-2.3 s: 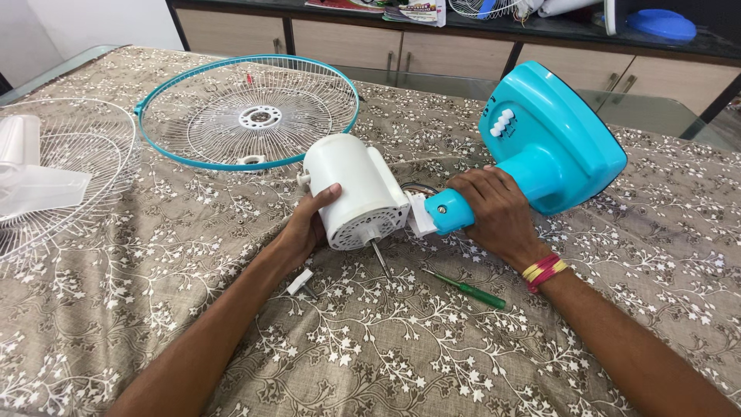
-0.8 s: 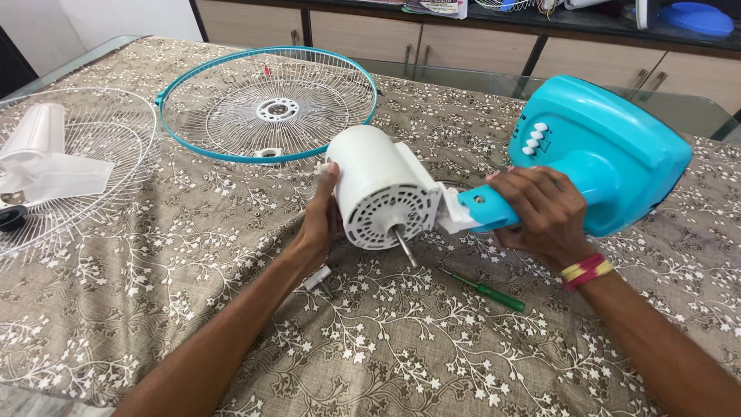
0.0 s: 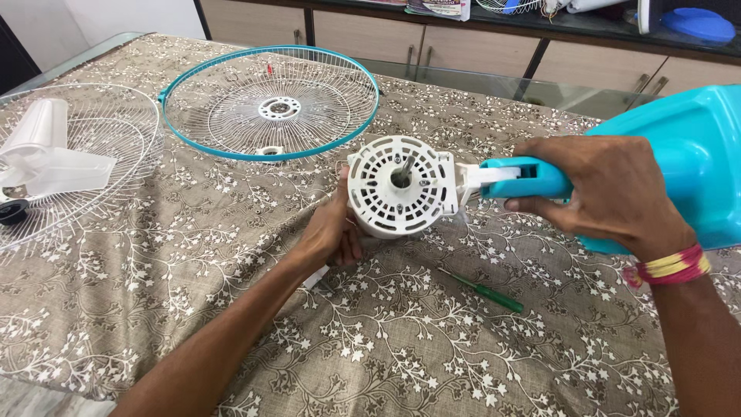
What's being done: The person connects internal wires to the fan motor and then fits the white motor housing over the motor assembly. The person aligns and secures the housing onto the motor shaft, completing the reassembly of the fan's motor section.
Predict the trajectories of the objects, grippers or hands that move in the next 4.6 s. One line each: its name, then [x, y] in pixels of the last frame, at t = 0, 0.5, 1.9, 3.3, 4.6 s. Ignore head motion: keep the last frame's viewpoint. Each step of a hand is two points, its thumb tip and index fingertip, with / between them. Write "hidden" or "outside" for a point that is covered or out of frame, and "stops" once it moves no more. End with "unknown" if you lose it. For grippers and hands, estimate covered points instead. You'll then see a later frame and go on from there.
teal fan stand with motor: [648, 180] [635, 150] [623, 145] [592, 146] [577, 192]
white motor housing: [391, 203] [407, 200] [404, 197] [407, 196] [392, 186]
left hand: [336, 175]/[366, 231] [368, 181]/[361, 216] [383, 205]/[377, 121] [424, 226]/[399, 141] [410, 245]/[419, 187]
right hand: [509, 208]/[519, 156] [503, 165]/[512, 124] [475, 168]/[484, 127] [491, 185]/[496, 162] [420, 250]/[425, 205]

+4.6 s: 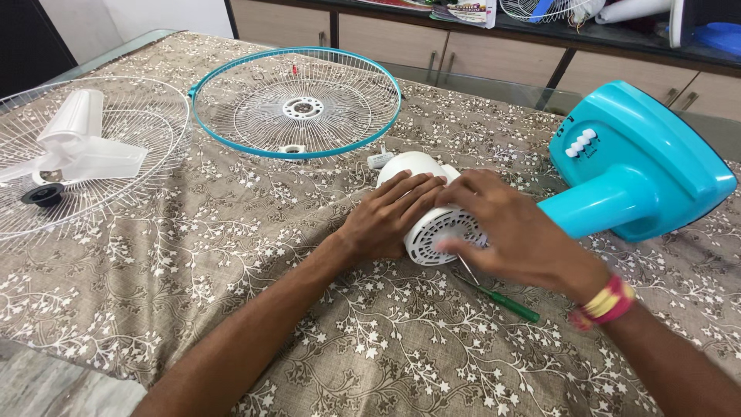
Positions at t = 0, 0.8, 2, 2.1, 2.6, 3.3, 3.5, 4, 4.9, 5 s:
teal fan stand with motor: [602, 199] [591, 211] [585, 207] [586, 205] [579, 205] [580, 202] [579, 204] [583, 204] [585, 208] [588, 209]
white motor housing: [412, 185] [421, 194] [421, 216] [422, 216] [418, 216] [386, 181] [339, 175] [374, 181] [413, 218] [412, 218]
left hand: [427, 244]/[440, 187] [409, 226]/[447, 189] [399, 248]/[422, 176] [391, 236]/[404, 156] [386, 222]/[399, 160] [354, 157]/[352, 159] [306, 142]/[311, 145] [345, 163]/[344, 131] [395, 190]/[396, 167] [402, 196]/[395, 168]
right hand: [439, 248]/[447, 205] [440, 259]/[431, 232] [449, 265]/[444, 242] [456, 268]/[449, 248] [452, 268]/[450, 244] [456, 259]/[453, 235] [447, 271]/[444, 244] [447, 265]/[441, 243] [443, 273]/[436, 240] [444, 272]/[438, 233]

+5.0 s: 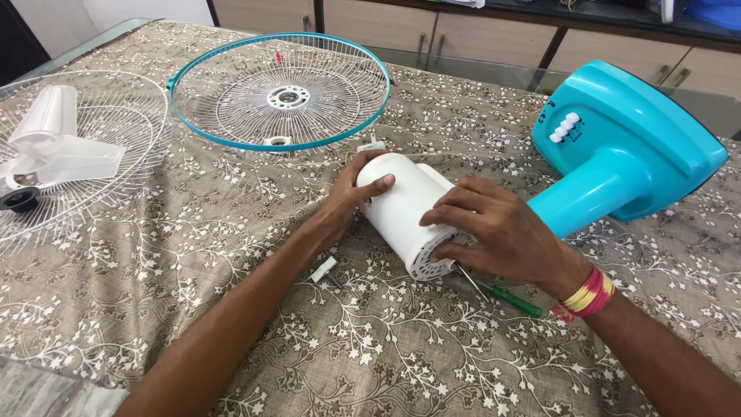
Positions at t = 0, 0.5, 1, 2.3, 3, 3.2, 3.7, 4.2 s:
teal fan stand with motor: [586, 192] [604, 184] [604, 184] [592, 192] [604, 112] [587, 72] [574, 63] [583, 80]
white motor housing: [404, 207] [412, 205] [413, 205] [409, 205] [416, 191] [433, 202] [437, 194] [420, 193]
left hand: [392, 185]/[385, 156] [388, 177]/[381, 158] [386, 176]/[379, 161] [383, 172]/[375, 173] [366, 151]/[375, 166] [377, 160]/[384, 206] [452, 218]/[383, 129] [438, 198]/[385, 119]
right hand: [436, 262]/[429, 222] [558, 159]/[543, 149] [488, 214]/[480, 191] [464, 260]/[450, 212] [493, 212]/[451, 130] [495, 190]/[419, 113] [499, 166]/[419, 114] [472, 179]/[443, 124]

